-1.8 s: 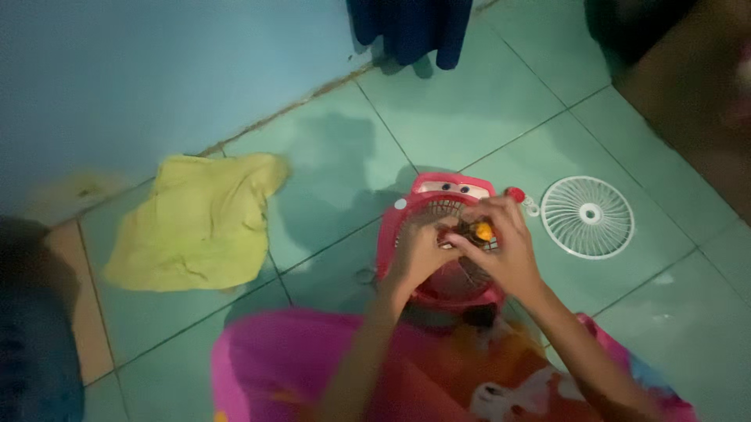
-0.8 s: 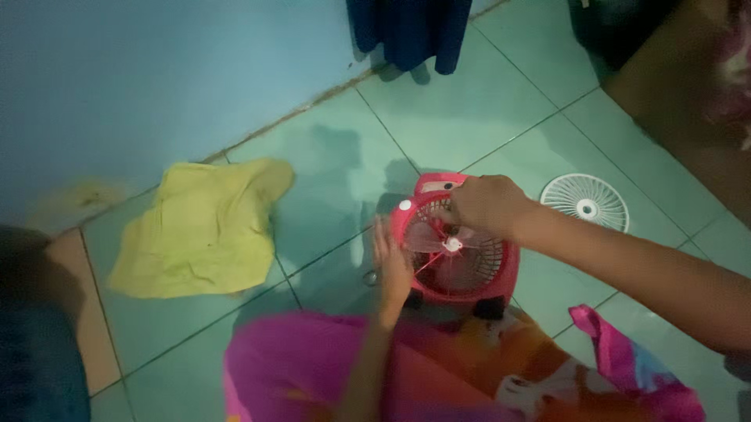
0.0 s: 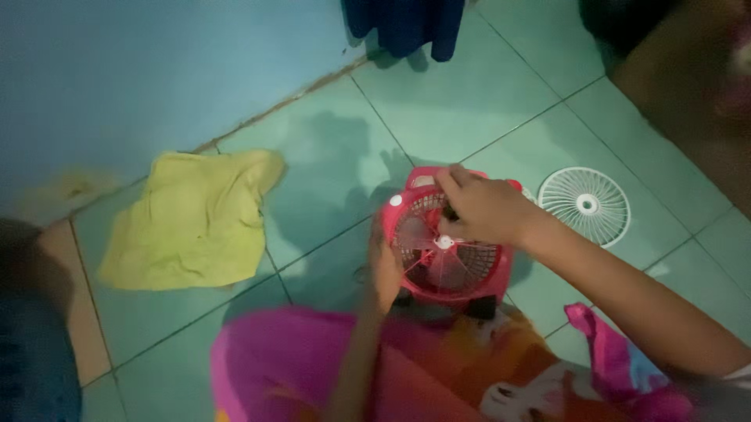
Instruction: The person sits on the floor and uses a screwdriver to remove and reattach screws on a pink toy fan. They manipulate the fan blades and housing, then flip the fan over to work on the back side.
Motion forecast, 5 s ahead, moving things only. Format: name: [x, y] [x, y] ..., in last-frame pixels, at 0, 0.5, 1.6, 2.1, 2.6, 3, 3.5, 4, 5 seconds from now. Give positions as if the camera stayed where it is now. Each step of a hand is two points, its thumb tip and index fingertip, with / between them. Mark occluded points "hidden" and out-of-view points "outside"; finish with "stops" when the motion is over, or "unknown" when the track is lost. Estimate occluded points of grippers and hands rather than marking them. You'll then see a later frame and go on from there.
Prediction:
left hand: [394, 244]/[385, 213] [395, 242]/[384, 213] [394, 242]/[376, 220] [391, 244]/[371, 224] [391, 244]/[369, 224] [391, 246]/[372, 225] [391, 247]/[372, 228] [392, 247]/[382, 228] [393, 249]/[373, 227]
right hand: [433, 223]/[438, 181] [441, 222]/[456, 183] [436, 233]/[435, 187] [435, 234]/[432, 189] [444, 233]/[438, 197] [442, 220]/[450, 191] [448, 225]/[455, 189] [440, 223]/[448, 188] [447, 233]/[445, 188]

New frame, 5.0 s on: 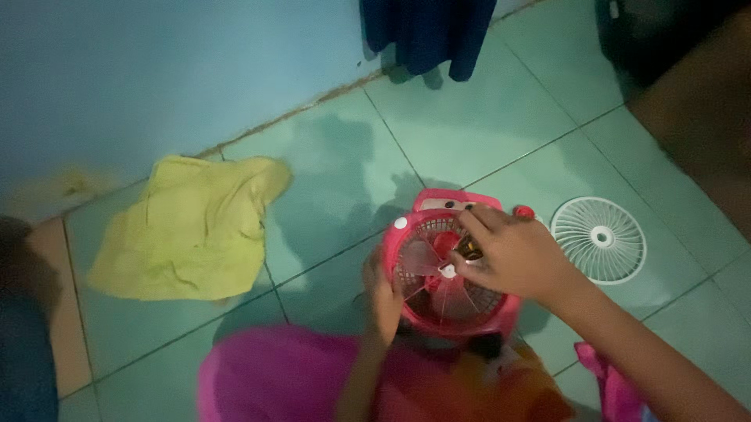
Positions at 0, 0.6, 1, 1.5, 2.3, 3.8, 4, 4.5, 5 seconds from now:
black and orange screwdriver: [469, 250] [464, 249] [464, 256] [459, 257] [465, 247] [519, 246] [523, 296] [504, 274] [506, 274]
left hand: [398, 270]/[379, 246] [395, 272]/[388, 246] [394, 267]/[372, 249] [398, 269]/[387, 248] [447, 278]/[428, 248] [444, 281]/[444, 263] [446, 274]/[446, 259] [446, 268]/[440, 262] [437, 269]/[445, 261]
right hand: [459, 261]/[460, 215] [453, 248]/[466, 213] [459, 248]/[473, 216] [456, 257]/[465, 222] [462, 256]/[463, 222] [550, 257]/[551, 248] [524, 303]/[510, 279] [503, 294]/[498, 274] [505, 295]/[501, 275]

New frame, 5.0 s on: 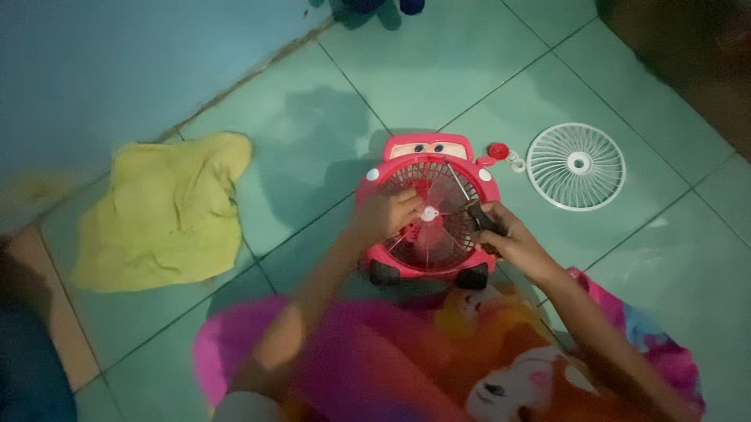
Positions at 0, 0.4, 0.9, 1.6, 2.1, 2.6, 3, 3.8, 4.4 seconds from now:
black and orange screwdriver: [479, 215] [485, 211] [458, 198] [457, 207] [467, 213] [485, 214] [546, 202] [526, 215] [538, 226]
tiny metal screw: hidden hidden hidden hidden hidden hidden hidden [468, 205] [487, 225]
left hand: [413, 220]/[420, 211] [414, 220]/[412, 213] [419, 220]/[417, 211] [423, 222]/[418, 215] [418, 223]/[423, 213] [416, 218]/[413, 211] [429, 218]/[424, 211] [461, 207]/[462, 196] [479, 225]/[475, 218]
right hand: [479, 235]/[474, 216] [487, 231]/[483, 208] [446, 221]/[455, 197] [447, 221]/[451, 209] [457, 222]/[463, 213] [473, 220]/[479, 213] [543, 211]/[546, 207] [533, 227]/[543, 208] [495, 228]/[482, 236]

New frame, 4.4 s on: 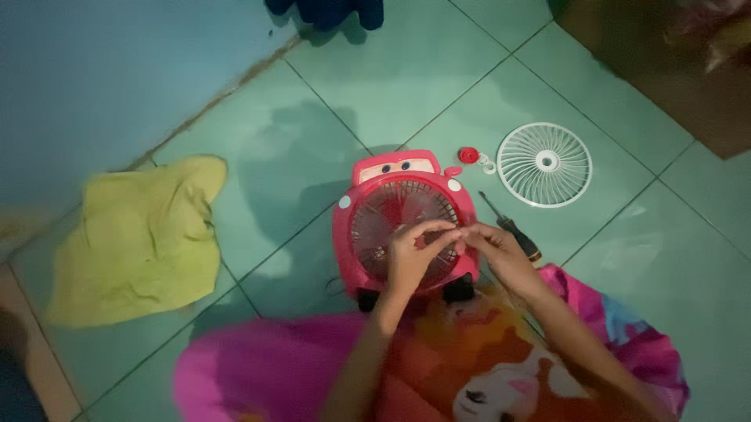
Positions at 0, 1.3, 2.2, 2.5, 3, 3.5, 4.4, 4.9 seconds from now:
black and orange screwdriver: [512, 230] [496, 234] [506, 236] [506, 248] [513, 230] stops
tiny metal screw: [461, 233] [434, 206] [443, 221] [453, 223] [450, 225] [447, 227] [489, 200] hidden
left hand: [452, 235]/[448, 227] [421, 209]/[414, 187] [428, 225]/[435, 215] [441, 227]/[446, 209] [414, 210]/[415, 205] [441, 230]/[444, 224] [428, 232]/[415, 205] [414, 236]/[407, 221]
right hand: [470, 235]/[458, 243] [493, 249]/[481, 222] [504, 253]/[488, 228] [509, 261]/[495, 242] [513, 240]/[515, 226] [497, 235]/[490, 232] [494, 206]/[492, 203] [497, 173]/[502, 168]

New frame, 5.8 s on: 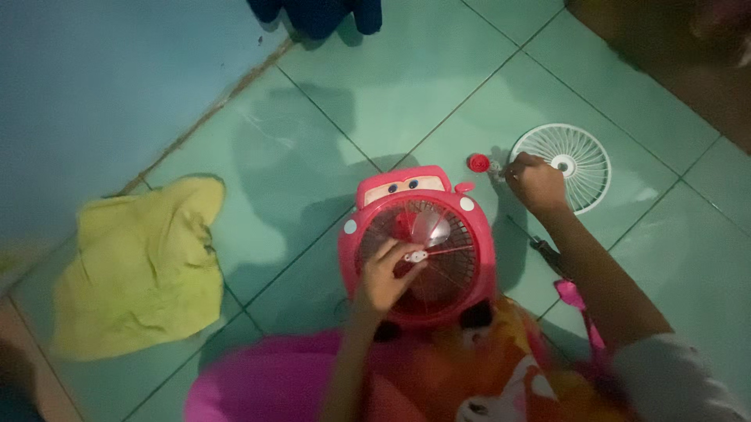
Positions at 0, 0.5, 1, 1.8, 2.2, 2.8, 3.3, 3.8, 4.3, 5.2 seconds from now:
small white plastic hub piece: [417, 256] [412, 258] [418, 249] [471, 224] [492, 226] [525, 233] [523, 199] [515, 189] [506, 179] [500, 188]
left hand: [425, 265]/[421, 248] [415, 265]/[409, 242] [412, 268]/[397, 248] [405, 267]/[404, 246] [404, 268]/[409, 250] [406, 272]/[405, 246] [416, 262]/[408, 249] [419, 260]/[410, 247] [420, 261]/[410, 248] [363, 197]/[354, 208]
right hand: [506, 173]/[510, 170] [419, 260]/[416, 241] [424, 265]/[416, 244] [484, 222]/[475, 218] [501, 225]/[487, 222] [525, 230]/[513, 223] [526, 205]/[520, 196] [497, 184]/[504, 179] [496, 184]/[505, 171] [454, 218]/[458, 216]

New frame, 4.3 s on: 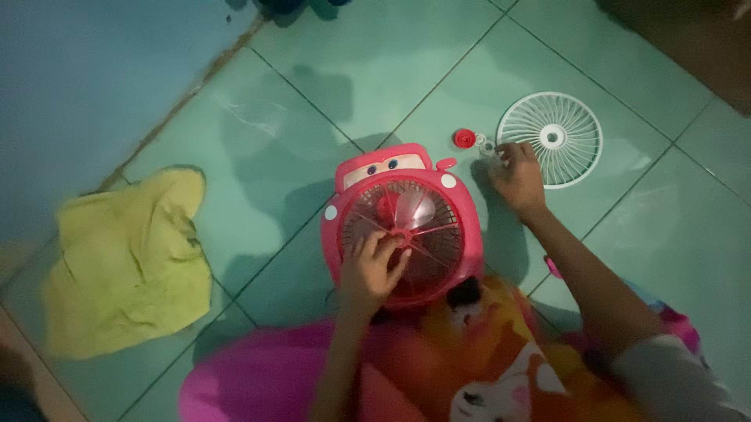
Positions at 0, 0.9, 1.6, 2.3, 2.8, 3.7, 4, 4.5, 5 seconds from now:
pink car-shaped toy fan: [401, 230] [400, 238] [359, 141] [368, 186] [373, 188] stops
black and orange screwdriver: [533, 258] [533, 258] [533, 258] [533, 258] [530, 246] [504, 256] [472, 262] [445, 273] [403, 271]
left hand: [408, 253]/[398, 239] [350, 187]/[342, 198] [314, 163]/[305, 124] [339, 247]/[337, 233] [358, 238]/[347, 223] [420, 183]/[386, 137] [424, 196]/[387, 139] [422, 196]/[385, 140] [412, 199]/[386, 140]
right hand: [488, 167]/[498, 152] [443, 205]/[449, 203] [420, 175]/[428, 142] [482, 232]/[491, 195] [533, 244]/[549, 223] [541, 231]/[535, 220] [503, 218]/[513, 213] [469, 224]/[482, 211] [428, 218]/[441, 202]

